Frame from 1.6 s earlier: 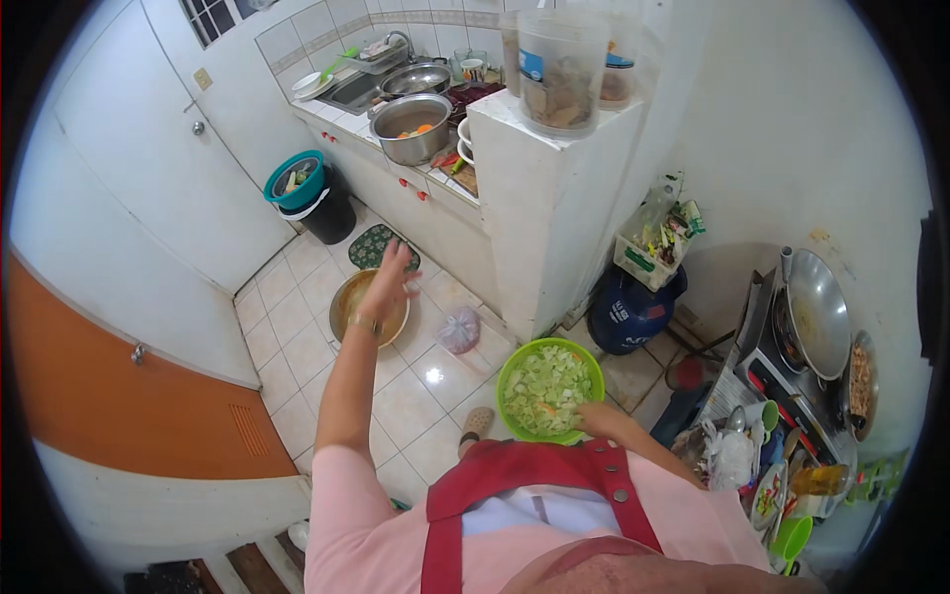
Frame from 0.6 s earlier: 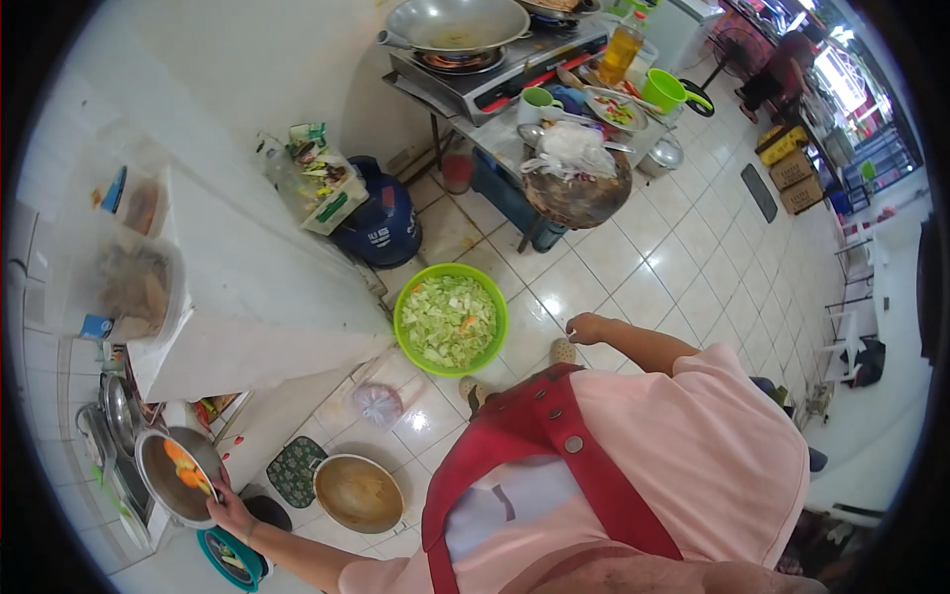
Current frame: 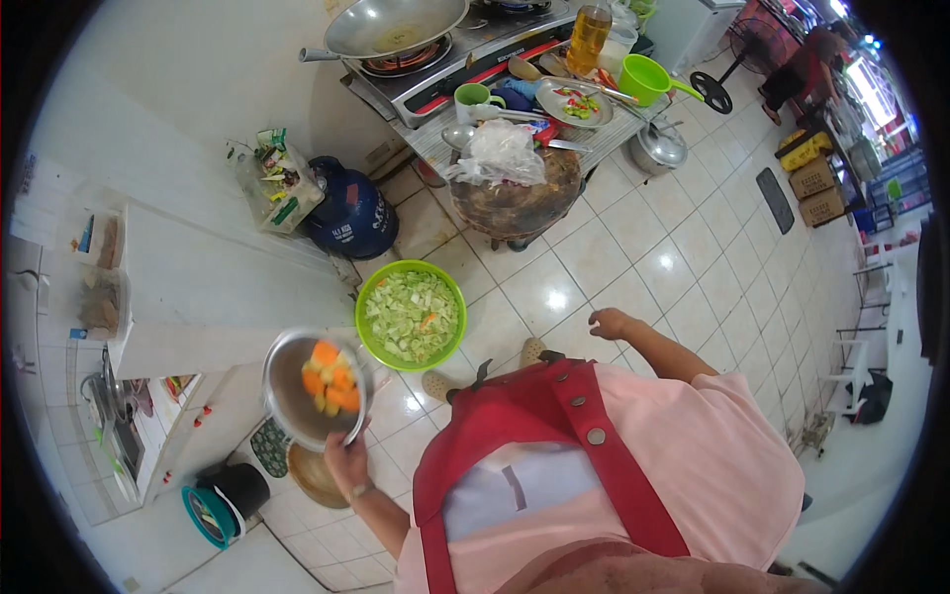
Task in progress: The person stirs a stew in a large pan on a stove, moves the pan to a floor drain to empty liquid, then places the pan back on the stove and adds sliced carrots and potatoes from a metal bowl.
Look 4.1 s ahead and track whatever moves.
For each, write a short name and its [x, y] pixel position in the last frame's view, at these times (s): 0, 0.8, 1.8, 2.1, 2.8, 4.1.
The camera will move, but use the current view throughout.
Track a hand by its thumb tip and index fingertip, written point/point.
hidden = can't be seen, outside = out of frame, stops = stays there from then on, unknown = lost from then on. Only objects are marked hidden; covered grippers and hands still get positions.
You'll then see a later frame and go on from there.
metal pot: [316, 389] [459, 178] [469, 161] [471, 145] stops
carrot slice: hidden [444, 179] [454, 169] [458, 142] [426, 26] [384, 28]
white plastic bag: [499, 153] [507, 132] [510, 103] stops
left hand: [343, 434]/[337, 414] [435, 237]/[441, 234] [446, 212]/[451, 225] [447, 200]/[407, 204] [449, 212]/[410, 199] [451, 213]/[412, 201]
right hand: [592, 333]/[592, 323] [527, 165]/[529, 148] [485, 162]/[482, 163] [467, 133]/[461, 131] [432, 24]/[431, 19] [467, 161]/[458, 158]

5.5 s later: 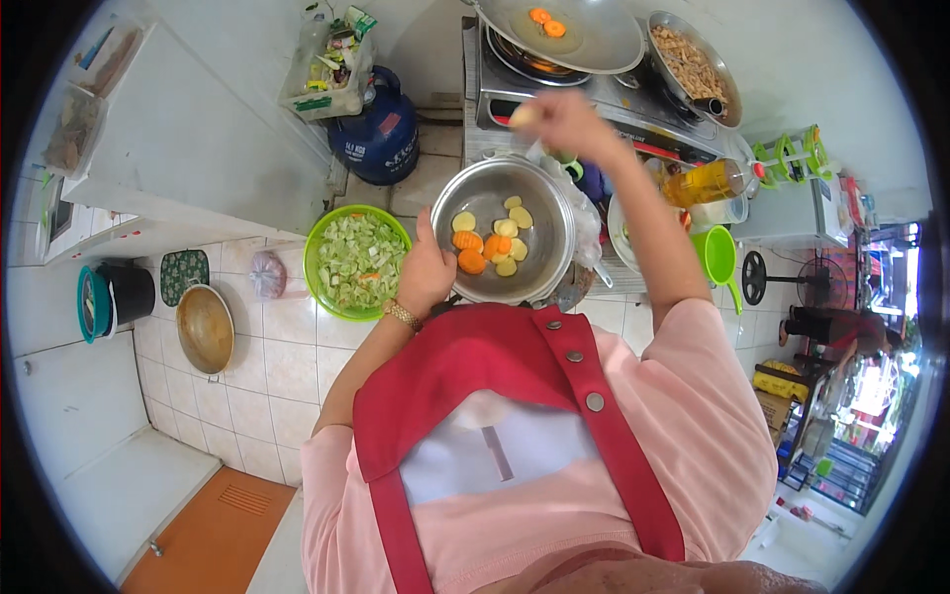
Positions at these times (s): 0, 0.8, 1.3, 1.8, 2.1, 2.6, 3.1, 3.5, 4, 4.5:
metal pot: [502, 230] [500, 230] [500, 229] [500, 230] [497, 232] [500, 234] [504, 233] [506, 236] [475, 227] [475, 227]
potato slice: [521, 116] [554, 40] [554, 40] [554, 40] [554, 40] [554, 40] hidden hidden hidden hidden
handful of carrot and potato slices: [478, 249] [486, 259] [491, 265] [478, 273] [493, 273] [548, 154] [560, 26] stops
handful of potato slices: hidden hidden hidden hidden hidden [497, 249] [497, 249] [497, 249] [500, 271] [483, 283]
left hand: [447, 255]/[421, 215] [442, 257]/[431, 229] [445, 258]/[428, 226] [446, 256]/[433, 230] [442, 258]/[427, 228] [444, 259]/[425, 231] [449, 257]/[430, 230] [452, 257]/[446, 231] [426, 252]/[418, 228] [426, 254]/[422, 236]
right hand: [522, 128]/[523, 121] [475, 268]/[461, 256] [512, 271]/[495, 250] [506, 289]/[488, 279] [505, 298]/[488, 288] [549, 167]/[535, 147] [618, 41]/[621, 30] [499, 240]/[500, 213] [489, 270]/[481, 243] [439, 278]/[442, 285]

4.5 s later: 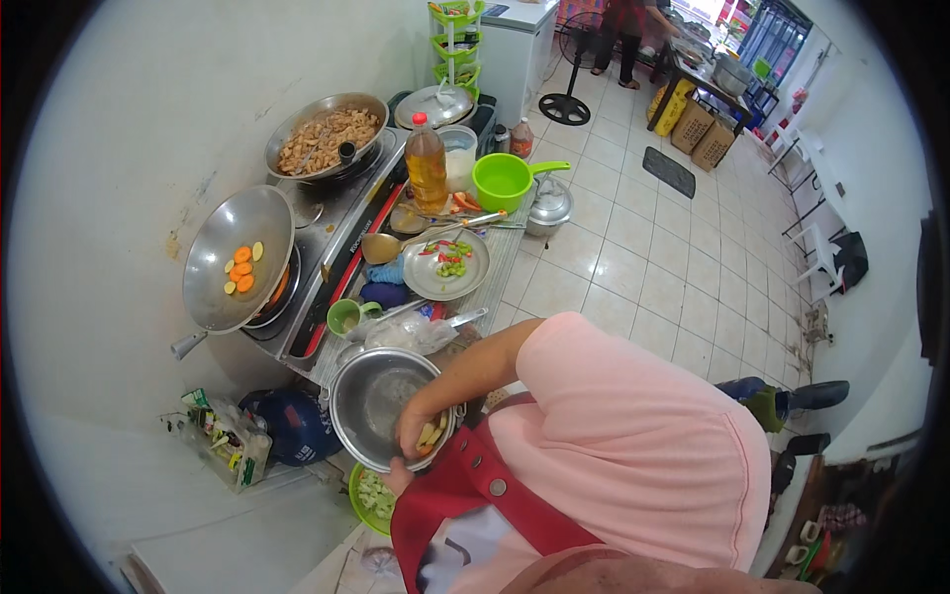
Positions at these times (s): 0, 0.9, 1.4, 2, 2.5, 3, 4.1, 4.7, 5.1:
metal pot: [392, 408] [316, 404] [294, 429] [301, 410] [318, 420] [324, 426] outside outside outside
handful of potato slices: [429, 434] [276, 371] [232, 298] [232, 298] [232, 298] [232, 298] hidden hidden hidden
few small carrot and potato pieces: hidden [318, 445] [318, 445] [337, 434] [348, 451] hidden hidden hidden hidden
left hand: [396, 458]/[384, 452] [336, 456]/[315, 444] [324, 471]/[303, 463] [332, 457]/[291, 451] [346, 463]/[304, 462] [348, 467]/[320, 460] outside outside outside
right hand: [418, 459]/[426, 458] [275, 375]/[256, 372] [226, 250]/[236, 241] [324, 441]/[301, 434] [365, 448]/[352, 446] [370, 467]/[368, 459] [292, 412]/[285, 410] [470, 491]/[464, 479] [507, 482]/[503, 471]

